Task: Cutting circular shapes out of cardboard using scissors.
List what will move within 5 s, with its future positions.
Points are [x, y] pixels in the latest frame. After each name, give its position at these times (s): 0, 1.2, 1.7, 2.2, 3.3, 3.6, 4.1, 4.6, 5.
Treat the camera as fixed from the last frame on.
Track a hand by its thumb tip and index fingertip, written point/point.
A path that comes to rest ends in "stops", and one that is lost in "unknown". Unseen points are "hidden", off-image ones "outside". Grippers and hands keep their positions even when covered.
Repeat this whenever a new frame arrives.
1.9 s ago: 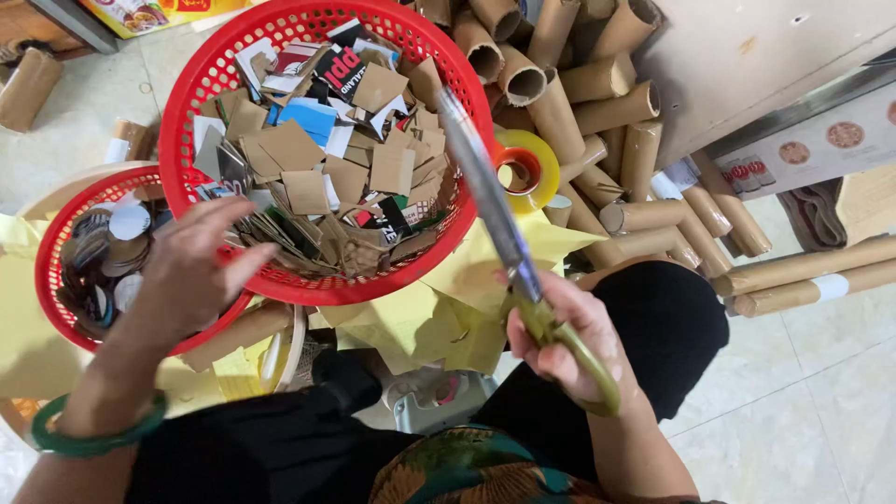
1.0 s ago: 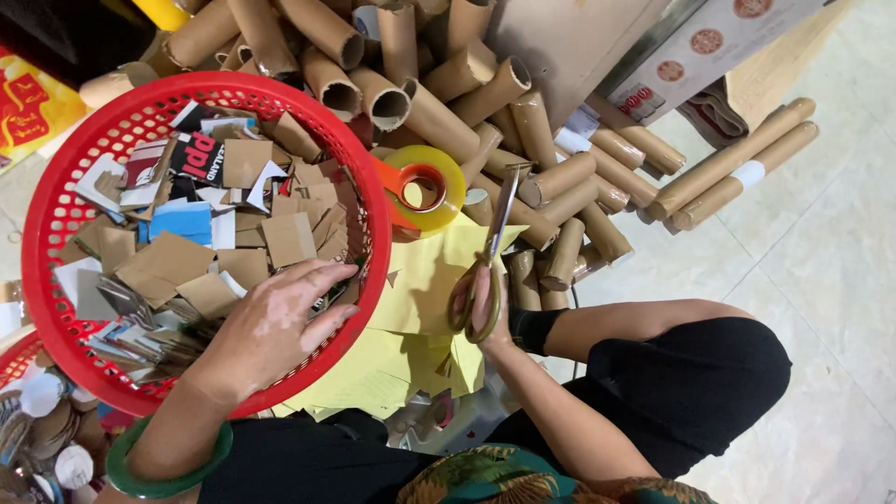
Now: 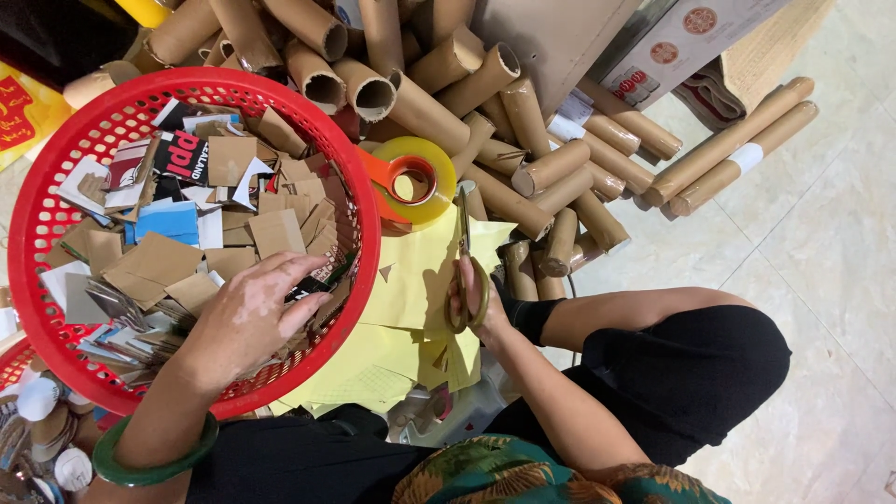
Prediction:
scissors with olive-gold handles: [465, 256] [458, 250] [459, 253] [464, 252] [463, 236] [464, 242] [454, 242] [311, 295] [211, 407]
brown cardboard piece: [276, 234] [276, 234] [274, 237] [276, 250] [275, 214] [275, 217] [247, 228] [48, 329] outside
left hand: [324, 298]/[321, 258] [280, 248]/[266, 210] [284, 271]/[275, 209] [274, 253]/[267, 226] [268, 223]/[257, 204] [267, 226]/[258, 209] [253, 225]/[243, 211] [179, 271]/[174, 242] [100, 405]/[79, 369]
right hand: [464, 259]/[452, 267] [461, 254]/[447, 264] [453, 259]/[443, 271] [452, 264]/[457, 251] [457, 250]/[456, 239] [458, 250]/[451, 247] [452, 247]/[443, 242] [336, 364]/[315, 274] outside/[217, 369]

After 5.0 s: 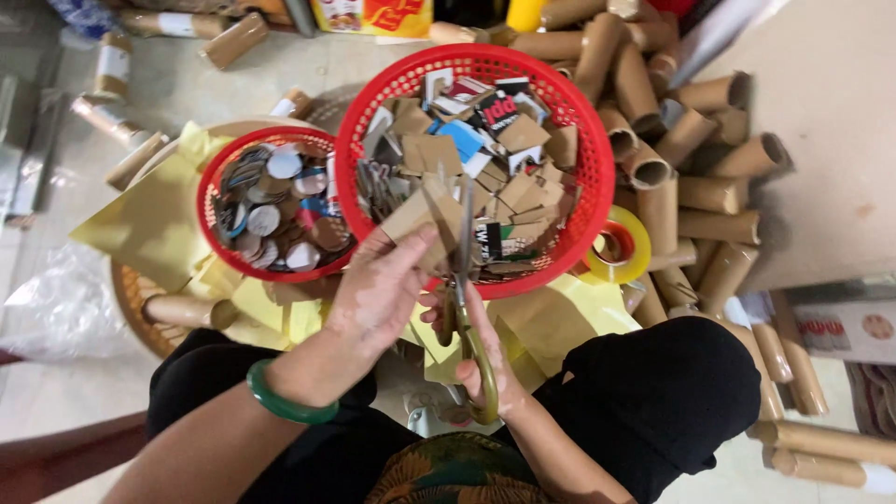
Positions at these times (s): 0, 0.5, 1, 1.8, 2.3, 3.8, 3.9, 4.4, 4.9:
scissors with olive-gold handles: [459, 291] [467, 318] [501, 331] [511, 339] [510, 347] [495, 351] [496, 353] [496, 349] [501, 346]
brown cardboard piece: [423, 224] [429, 258] [459, 264] [469, 291] [446, 286] [447, 286] [447, 286] [446, 295] [446, 279]
left hand: [426, 235]/[429, 208] [433, 270]/[434, 253] [455, 275]/[458, 256] [464, 305]/[475, 291] [443, 294]/[444, 261] [445, 299]/[457, 280] [446, 299]/[459, 273] [446, 310]/[460, 293] [445, 292]/[449, 272]
right hand: [465, 375]/[457, 272] [471, 393]/[455, 295] [501, 388]/[481, 305] [534, 403]/[492, 310] [535, 405]/[482, 327] [522, 427]/[476, 321] [520, 389]/[480, 323] [521, 421]/[480, 316] [526, 398]/[476, 332]

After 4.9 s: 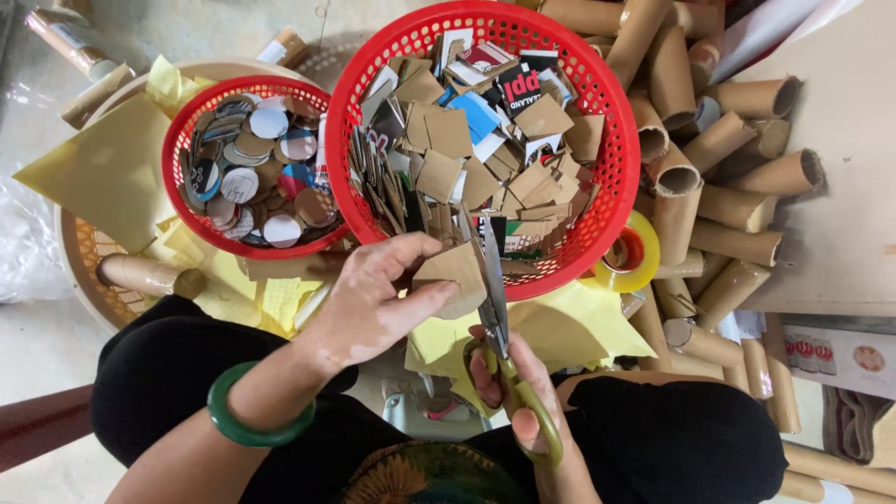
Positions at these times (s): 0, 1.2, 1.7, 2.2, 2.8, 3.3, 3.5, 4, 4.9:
scissors with olive-gold handles: [503, 353] [504, 355] [497, 354] [491, 353] [506, 345] [477, 392] [474, 390] [531, 344] [518, 327]
brown cardboard piece: [451, 280] [458, 306] [443, 301] [431, 304] [300, 208] [311, 174] [315, 162] stops
brown cardboard piece: hidden hidden hidden hidden hidden hidden hidden [443, 209] [460, 253]
left hand: [450, 295]/[454, 272] [459, 318]/[471, 309] [438, 299]/[453, 287] [433, 309]/[443, 289] [297, 202]/[297, 206] [347, 164]/[342, 141] [418, 207]/[432, 190] [431, 204]/[428, 191] [454, 278]/[442, 246]
right hand: [533, 418]/[472, 331] [553, 434]/[467, 325] [541, 430]/[472, 339] [534, 417]/[460, 339] [531, 394]/[476, 333] [559, 482]/[458, 364] [557, 476]/[458, 368] [580, 423]/[489, 331] [558, 412]/[487, 298]

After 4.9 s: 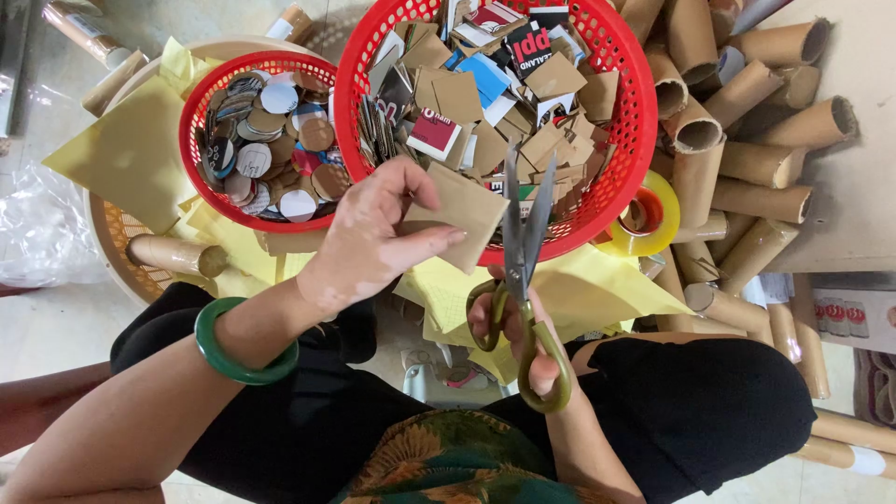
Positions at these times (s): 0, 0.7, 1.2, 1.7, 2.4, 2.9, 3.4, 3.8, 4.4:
scissors with olive-gold handles: [519, 291] [511, 312] [519, 312] [518, 323] [510, 327] [500, 328] [518, 312] [512, 326] [556, 363]
brown cardboard piece: [456, 216] [459, 242] [466, 253] [452, 250] [438, 253] [441, 262] [465, 236] [456, 259] [502, 299]
left hand: [452, 241]/[439, 210] [467, 258]/[460, 196] [470, 266]/[456, 215] [450, 259]/[442, 218] [437, 249]/[433, 213] [453, 255]/[436, 210] [479, 226]/[462, 187] [460, 275]/[458, 241] [509, 308]/[510, 284]
right hand: [559, 371]/[490, 266] [533, 386]/[482, 288] [563, 396]/[493, 289] [555, 393]/[492, 297] [556, 409]/[485, 306] [546, 421]/[469, 308] [544, 409]/[485, 299] [526, 450]/[514, 303] [603, 468]/[519, 344]

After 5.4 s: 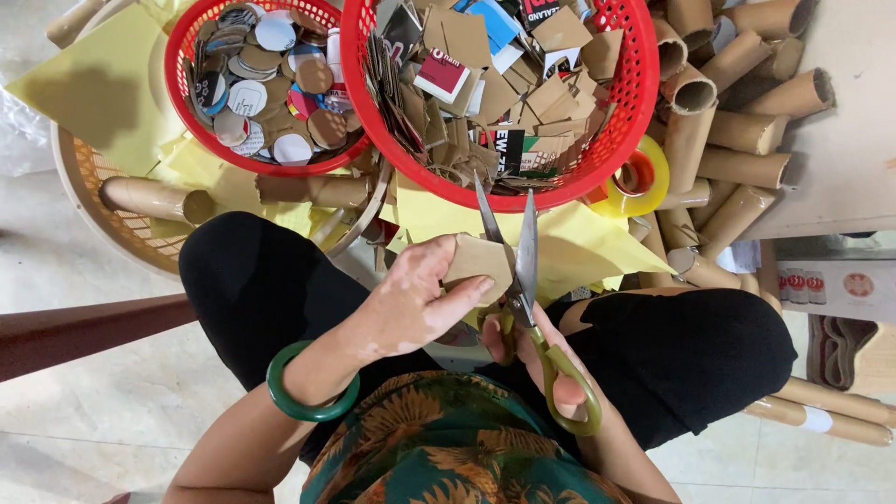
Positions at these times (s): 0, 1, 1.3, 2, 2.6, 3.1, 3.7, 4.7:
scissors with olive-gold handles: [524, 308] [513, 327] [512, 325] [501, 329] [500, 320] [498, 315] [504, 309] [508, 307]
brown cardboard piece: [475, 269] [461, 289] [451, 279] [439, 281] [441, 284] [450, 289] [310, 113] hidden
left hand: [483, 286]/[475, 285] [452, 285]/[464, 275] [447, 276]/[453, 264] [439, 284]/[444, 276] [436, 282]/[435, 278] [448, 286]/[445, 277] [320, 114]/[271, 67] [453, 261]/[451, 257]
right hand: [586, 400]/[487, 288] [566, 403]/[485, 317] [560, 378]/[479, 323] [538, 374]/[475, 329] [547, 373]/[476, 322] [548, 367]/[471, 317] [533, 343]/[483, 312] [549, 374]/[482, 301]

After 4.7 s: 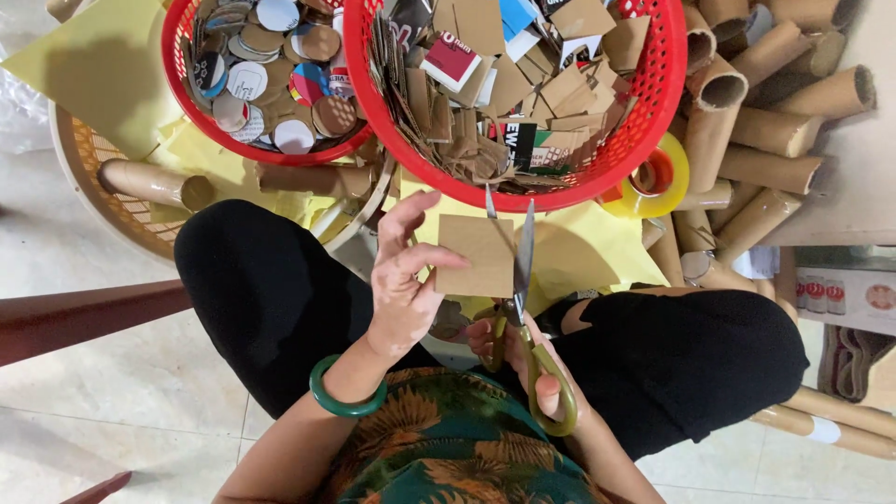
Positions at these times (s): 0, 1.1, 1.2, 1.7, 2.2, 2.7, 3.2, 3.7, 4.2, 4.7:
scissors with olive-gold handles: [518, 311] [512, 323] [512, 322] [518, 327] [512, 328] [512, 329] [509, 332] [506, 335] [487, 323] [496, 327]
brown cardboard square: [475, 256] [451, 261] [458, 270] [453, 274] [450, 283] [449, 281] [443, 286] [447, 284] [443, 266] [437, 270]
left hand: [464, 262]/[463, 259] [467, 278]/[433, 221] [472, 285]/[451, 231] [457, 280]/[439, 246] [438, 275]/[425, 250] [443, 278]/[422, 249] [443, 275]/[432, 264] [442, 257]/[429, 244] [450, 276]/[453, 261] [448, 280]/[452, 259]
right hand: [559, 385]/[490, 301] [535, 388]/[488, 315] [545, 391]/[493, 310] [556, 389]/[490, 311] [549, 397]/[487, 315] [551, 391]/[486, 327] [549, 390]/[483, 331] [521, 356]/[477, 327] [506, 398]/[468, 301] [528, 394]/[475, 314]

